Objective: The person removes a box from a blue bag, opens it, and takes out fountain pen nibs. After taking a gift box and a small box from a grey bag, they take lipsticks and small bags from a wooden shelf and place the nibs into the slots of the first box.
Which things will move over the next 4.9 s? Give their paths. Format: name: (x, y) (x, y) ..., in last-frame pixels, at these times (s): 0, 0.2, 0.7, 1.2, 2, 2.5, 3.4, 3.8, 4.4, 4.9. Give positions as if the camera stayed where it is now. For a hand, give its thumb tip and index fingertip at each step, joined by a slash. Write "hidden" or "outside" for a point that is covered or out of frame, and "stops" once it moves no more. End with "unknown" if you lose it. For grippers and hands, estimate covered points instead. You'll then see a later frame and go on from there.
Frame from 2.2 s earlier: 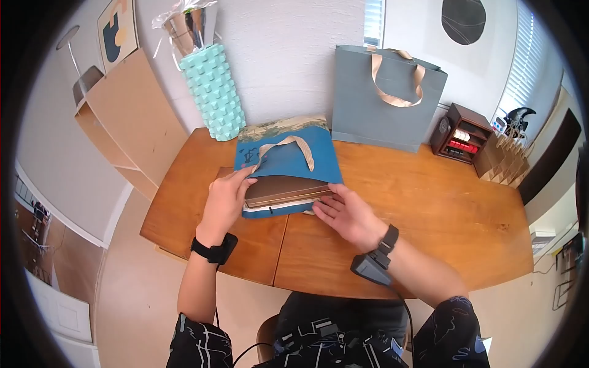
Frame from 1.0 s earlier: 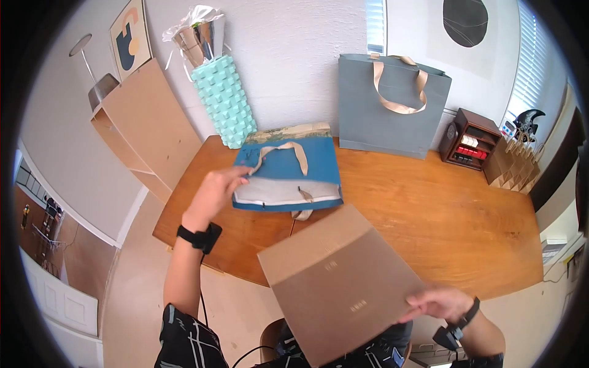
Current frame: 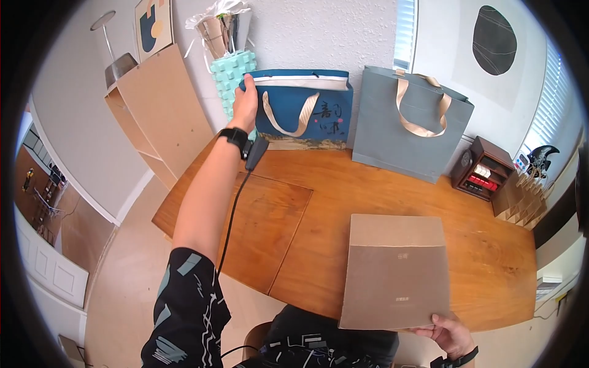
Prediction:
brown hinged box with black slotted trays: (396, 271) (395, 272) (395, 273) (371, 242) (358, 224) (305, 222) (299, 225) stops
left hand: (247, 73)/(244, 87) (269, 60)/(249, 80) (312, 80)/(278, 57) (367, 233)/(357, 196) (332, 277)/(340, 220) (221, 224)/(184, 201) (244, 192)/(233, 185) (242, 192)/(235, 185) (243, 188)/(234, 188) (251, 185)/(241, 190)
right hand: (437, 315)/(424, 307) (435, 313)/(423, 308) (434, 313)/(421, 309) (407, 278)/(414, 274) (405, 233)/(396, 218) (397, 223)/(404, 213) (386, 238)/(394, 223) stops

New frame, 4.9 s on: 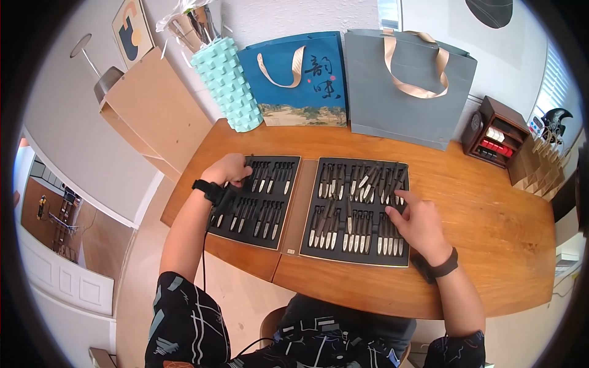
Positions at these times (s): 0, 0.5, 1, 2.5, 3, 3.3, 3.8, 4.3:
dark pen nib with silver tip: (248, 162) (277, 142) (277, 142) hidden hidden hidden hidden hidden
dark pen nib with silver tip: hidden hidden hidden (283, 142) (309, 150) stops
left hand: (248, 170)/(239, 176) (263, 165)/(254, 165) (259, 175)/(249, 179) (289, 139)/(284, 146) (295, 145)/(289, 137) (246, 167)/(232, 162) (250, 173)/(237, 162) (243, 167)/(235, 160)
right hand: (391, 211)/(398, 196) (391, 211)/(398, 195) (391, 210)/(398, 195) (393, 210)/(399, 196) (392, 211)/(398, 196) (402, 198)/(413, 179) (401, 219)/(415, 193) (410, 198)/(419, 184)

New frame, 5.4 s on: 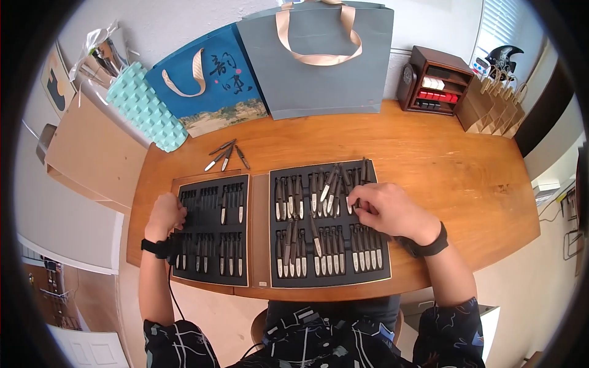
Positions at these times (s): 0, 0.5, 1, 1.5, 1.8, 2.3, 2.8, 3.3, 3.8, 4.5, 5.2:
dark pen nib with silver tip: hidden (185, 208) (184, 209) (187, 160) (214, 158) hidden hidden hidden hidden hidden hidden
dark pen nib with silver tip: (224, 208) (224, 208) (224, 208) (224, 208) (224, 208) (223, 206) (213, 149) hidden hidden hidden hidden
dark pen nib with silver tip: (241, 207) (241, 207) (241, 207) (241, 207) (241, 207) (241, 207) (241, 207) (235, 204) (210, 146) hidden hidden
dark pen nib with silver tip: (188, 252) (188, 252) (188, 252) (188, 252) (188, 252) (188, 252) (188, 252) (188, 252) (188, 252) (188, 252) (171, 250)
left hand: (184, 212)/(181, 216) (182, 204)/(173, 206) (188, 208)/(178, 205) (186, 169)/(181, 174) (219, 174)/(206, 178) (229, 200)/(216, 187) (216, 159)/(211, 147) (246, 199)/(228, 211) (218, 151)/(214, 162) (163, 247)/(156, 249) (155, 245)/(149, 247)
right hand: (360, 212)/(356, 204) (362, 209)/(358, 202) (360, 207)/(360, 200) (359, 206)/(358, 201) (359, 206)/(359, 201) (359, 205)/(358, 200) (356, 204)/(354, 199) (354, 205)/(352, 198) (352, 206)/(350, 200) (346, 205)/(346, 202) (227, 239)/(211, 229)

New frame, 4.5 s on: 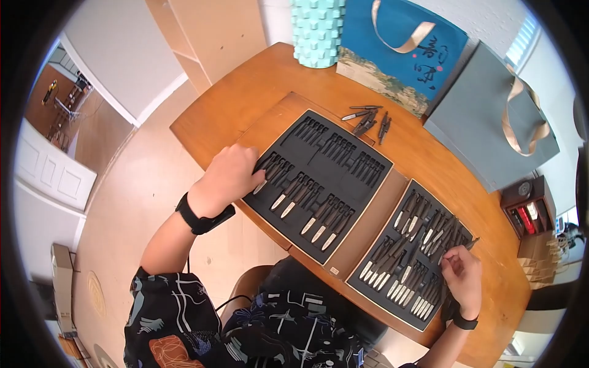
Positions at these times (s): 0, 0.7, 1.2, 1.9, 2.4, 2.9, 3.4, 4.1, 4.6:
dark pen nib with silver tip: (283, 195) (283, 195) (283, 195) (288, 169) hidden hidden hidden hidden hidden
dark pen nib with silver tip: (294, 203) (294, 203) (294, 203) (294, 203) (294, 203) (287, 169) (357, 119) hidden hidden
dark pen nib with silver tip: (314, 219) (314, 219) (314, 219) (314, 219) (314, 219) (314, 219) (314, 219) (314, 219) (318, 202)
left hand: (259, 172)/(248, 168) (255, 166)/(245, 163) (250, 168)/(245, 164) (248, 160)/(244, 156) (247, 161)/(242, 152) (255, 167)/(246, 158) (255, 159)/(247, 146) (252, 152)/(246, 140) (257, 164)/(248, 157)
right hand: (445, 262)/(448, 260) (382, 241)/(378, 223) (291, 192)/(286, 190) (286, 180)/(278, 177) (277, 178)/(275, 176) (284, 179)/(276, 173) (355, 125)/(347, 109) (308, 205)/(300, 201) (321, 210)/(317, 210)

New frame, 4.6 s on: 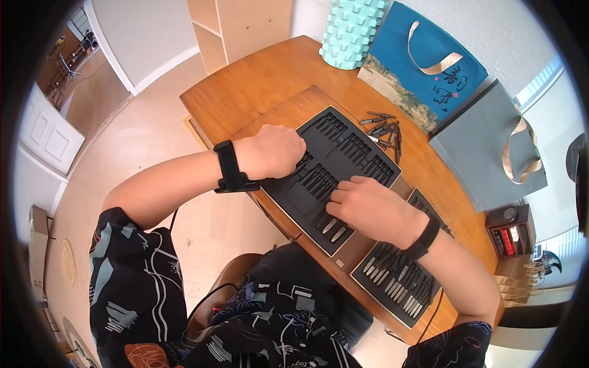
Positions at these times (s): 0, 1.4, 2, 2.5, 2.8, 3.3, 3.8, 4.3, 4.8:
dark pen nib with silver tip: (334, 222) (345, 202) hidden hidden hidden hidden hidden hidden hidden
dark pen nib with silver tip: (342, 231) (342, 231) (354, 225) (382, 132) hidden hidden hidden hidden hidden
left hand: (289, 164)/(281, 156) (325, 205)/(314, 192) (331, 213)/(314, 193) (335, 212)/(319, 202) (333, 214)/(321, 200) (373, 110)/(355, 104) (405, 144)/(402, 131) (396, 265)/(410, 244) (396, 253)/(413, 247)
right hand: (347, 214)/(343, 213) (361, 234)/(348, 221) (360, 232)/(356, 222) (383, 138)/(388, 132) (404, 150)/(408, 138) (436, 227)/(432, 211) (420, 223)/(414, 215) (419, 155)/(420, 149) (458, 211)/(464, 217)

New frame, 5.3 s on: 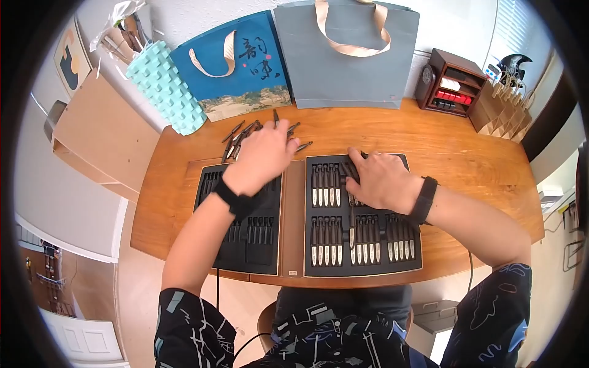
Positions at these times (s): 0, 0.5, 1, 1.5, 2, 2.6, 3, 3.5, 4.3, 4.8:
dark pen nib with silver tip: (352, 227) (352, 227) (352, 227) (352, 227) (352, 227) (352, 227) (366, 213) (341, 124) (330, 124) (330, 124)
dark pen nib with silver tip: (405, 218) (405, 218) (405, 218) (410, 171) (375, 145) hidden hidden hidden hidden hidden
dark pen nib with silver tip: hidden hidden hidden hidden hidden (350, 165) (344, 162) (317, 131) hidden hidden
dark pen nib with silver tip: hidden hidden hidden hidden hidden hidden hidden (378, 182) (378, 182) (352, 180)
left hand: (295, 140)/(283, 130) (326, 191)/(329, 179) (323, 175)/(334, 156) (308, 140)/(303, 137) (328, 202)/(337, 195) (326, 189)/(338, 176) (338, 177)/(346, 162) (317, 140)/(313, 133) (326, 193)/(338, 169) (328, 197)/(343, 171)
right hand: (348, 181)/(360, 159) (320, 130)/(324, 116) (368, 166)/(387, 159) (405, 168)/(413, 162) (368, 143)/(372, 136) (363, 204)/(364, 185) (359, 197)/(363, 193) (355, 114)/(352, 116) (380, 176)/(384, 183) (368, 171)/(375, 178)

